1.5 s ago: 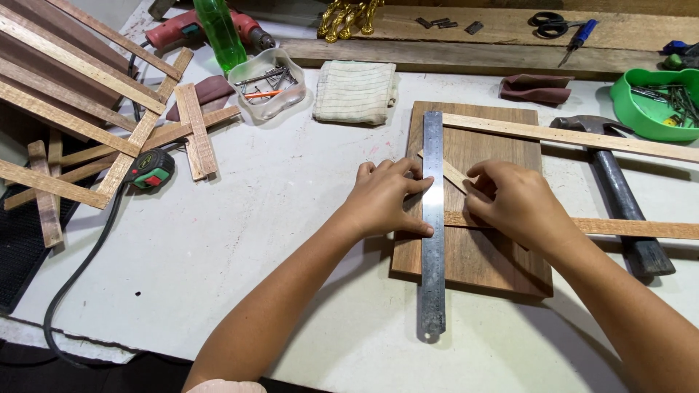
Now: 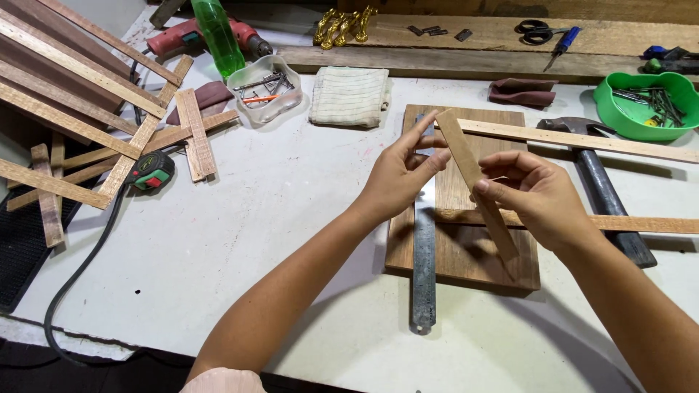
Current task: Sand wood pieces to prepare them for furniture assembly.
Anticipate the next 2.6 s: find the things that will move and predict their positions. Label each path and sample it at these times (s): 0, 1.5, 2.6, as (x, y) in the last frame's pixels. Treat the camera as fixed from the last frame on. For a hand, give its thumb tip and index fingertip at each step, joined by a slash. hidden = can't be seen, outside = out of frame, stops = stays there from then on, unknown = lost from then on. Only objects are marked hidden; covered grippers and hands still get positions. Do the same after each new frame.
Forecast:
steel ruler: (424, 221) (382, 213) (566, 195)
short wooden strip: (477, 188) (500, 180) hidden
left hand: (446, 156)/(434, 110) (401, 183)/(396, 163) (421, 167)/(430, 149)
right hand: (485, 185)/(482, 163) (464, 181)/(459, 174) (520, 205)/(522, 177)

